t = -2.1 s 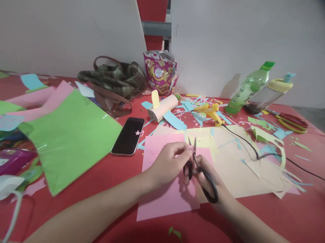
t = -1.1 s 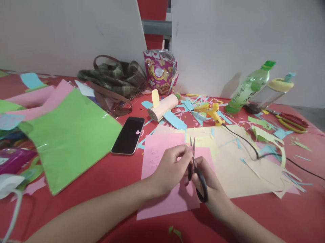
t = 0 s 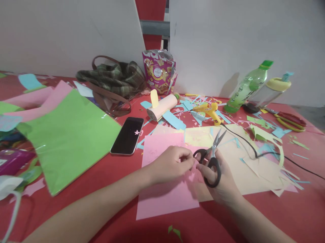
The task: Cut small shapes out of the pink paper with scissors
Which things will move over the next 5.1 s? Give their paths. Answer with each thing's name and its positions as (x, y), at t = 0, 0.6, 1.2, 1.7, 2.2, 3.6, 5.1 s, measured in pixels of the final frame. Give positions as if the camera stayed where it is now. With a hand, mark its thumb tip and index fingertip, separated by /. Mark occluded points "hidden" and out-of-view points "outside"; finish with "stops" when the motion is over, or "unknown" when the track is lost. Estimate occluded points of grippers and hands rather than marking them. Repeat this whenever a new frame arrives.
black-handled scissors: (212, 159) (212, 157) (198, 164) (195, 170) (195, 170) (195, 171) (194, 173)
small pink paper star cutout: (196, 162) (197, 160) (184, 144) (185, 144) (185, 145) (183, 147) (181, 148)
left hand: (194, 161)/(191, 174) (196, 159)/(193, 171) (185, 142)/(181, 155) (184, 145)/(181, 156) (183, 146)/(177, 156) (183, 148)/(175, 157) (180, 150)/(175, 158)
right hand: (196, 164)/(206, 160) (198, 162)/(209, 159) (192, 170)/(199, 167) (195, 178)/(196, 173) (196, 180)/(196, 173) (200, 180)/(195, 176) (195, 178)/(195, 177)

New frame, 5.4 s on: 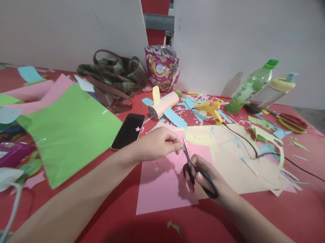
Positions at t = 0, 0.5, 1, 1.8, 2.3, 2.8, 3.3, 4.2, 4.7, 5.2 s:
black-handled scissors: (195, 170) (195, 170) (195, 169) (197, 165) (197, 165) (198, 166) (197, 166) (212, 154) stops
small pink paper star cutout: (183, 145) (183, 145) (185, 146) (191, 144) (192, 145) (193, 147) (193, 146) (197, 160) (195, 159) (198, 158)
left hand: (183, 146)/(177, 155) (183, 147)/(178, 156) (185, 147)/(180, 157) (190, 143)/(189, 156) (193, 146)/(193, 159) (193, 148)/(190, 163) (194, 148)/(190, 162) (198, 162)/(190, 173) (195, 157)/(190, 167) (200, 157)/(194, 169)
right hand: (197, 176)/(197, 175) (196, 173)/(197, 173) (197, 173)/(198, 173) (201, 168)/(197, 169) (199, 168)/(197, 168) (196, 168)/(196, 169) (194, 166)/(197, 168) (198, 160)/(208, 157) (195, 162)/(205, 158) (198, 158)/(210, 157)

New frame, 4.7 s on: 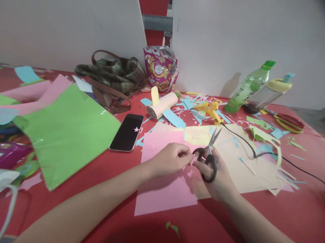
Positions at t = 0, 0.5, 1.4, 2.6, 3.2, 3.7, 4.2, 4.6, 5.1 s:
black-handled scissors: (209, 155) (211, 154) (195, 167) stops
small pink paper star cutout: (193, 159) (196, 158) (187, 144) stops
left hand: (193, 157)/(189, 167) (198, 158)/(193, 169) (185, 143)/(185, 154) (186, 144)/(184, 154) (187, 144)/(184, 154) (186, 145)/(182, 154) stops
right hand: (194, 162)/(203, 158) (197, 159)/(209, 157) (196, 175)/(195, 169) (197, 172)/(195, 168) (197, 173)/(195, 169) (197, 169)/(196, 170) (196, 170)/(196, 171) (195, 172)/(196, 172) (196, 173)/(197, 172)

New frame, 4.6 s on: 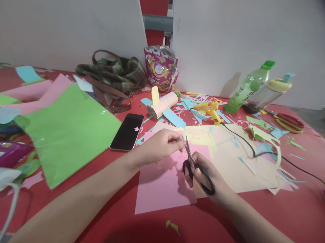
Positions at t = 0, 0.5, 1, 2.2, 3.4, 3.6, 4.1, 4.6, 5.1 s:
black-handled scissors: (194, 166) (195, 166) (196, 166) (196, 164) (195, 165) (195, 164) (195, 161) (196, 153) (193, 151)
small pink paper star cutout: (185, 143) (186, 144) (187, 144) (190, 145) (190, 147) (190, 147) (189, 145) (186, 145) (182, 150)
left hand: (186, 143)/(179, 152) (187, 144)/(181, 153) (189, 145)/(185, 157) (190, 146)/(189, 160) (191, 148)/(186, 163) (190, 149)/(184, 162) (190, 146)/(187, 160) (186, 146)/(188, 152) (182, 153)/(185, 158)
right hand: (195, 170)/(196, 171) (196, 171)/(197, 171) (199, 170)/(197, 170) (198, 167)/(195, 168) (194, 167)/(194, 169) (193, 166)/(194, 168) (191, 161)/(196, 166) (195, 156)/(200, 155) (195, 155)/(193, 149)

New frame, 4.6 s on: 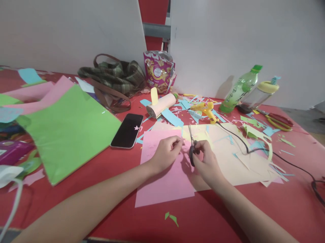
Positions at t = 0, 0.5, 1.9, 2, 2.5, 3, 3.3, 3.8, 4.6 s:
small pink paper star cutout: (183, 141) (180, 147) hidden hidden hidden hidden hidden hidden hidden
left hand: (184, 142)/(185, 148) (179, 149)/(183, 154) (157, 141)/(156, 143) (156, 141)/(156, 144) (155, 142)/(157, 143) (154, 142)/(156, 145) (154, 141)/(156, 142) (153, 144)/(157, 149) (159, 145)/(160, 146)
right hand: (192, 152)/(196, 151) (192, 151)/(190, 146) (182, 158)/(179, 160) (179, 158)/(175, 160) (171, 166)/(165, 170) (165, 145)/(165, 147) (162, 144)/(161, 146) (164, 143)/(161, 146) (163, 145)/(162, 148)

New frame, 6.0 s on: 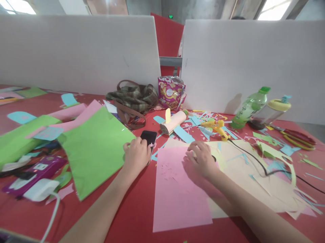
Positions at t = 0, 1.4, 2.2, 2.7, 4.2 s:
yellow hot glue gun: (215, 126) (217, 124) (218, 135) (217, 139) (242, 130)
left hand: (149, 146)/(146, 148) (162, 160)/(162, 164) (185, 147)/(186, 149) (189, 139)/(189, 140) (192, 134)/(190, 136)
right hand: (190, 153)/(189, 154) (217, 133)/(219, 133) (214, 144)/(214, 147) (213, 146)/(210, 147) (233, 138)/(234, 138)

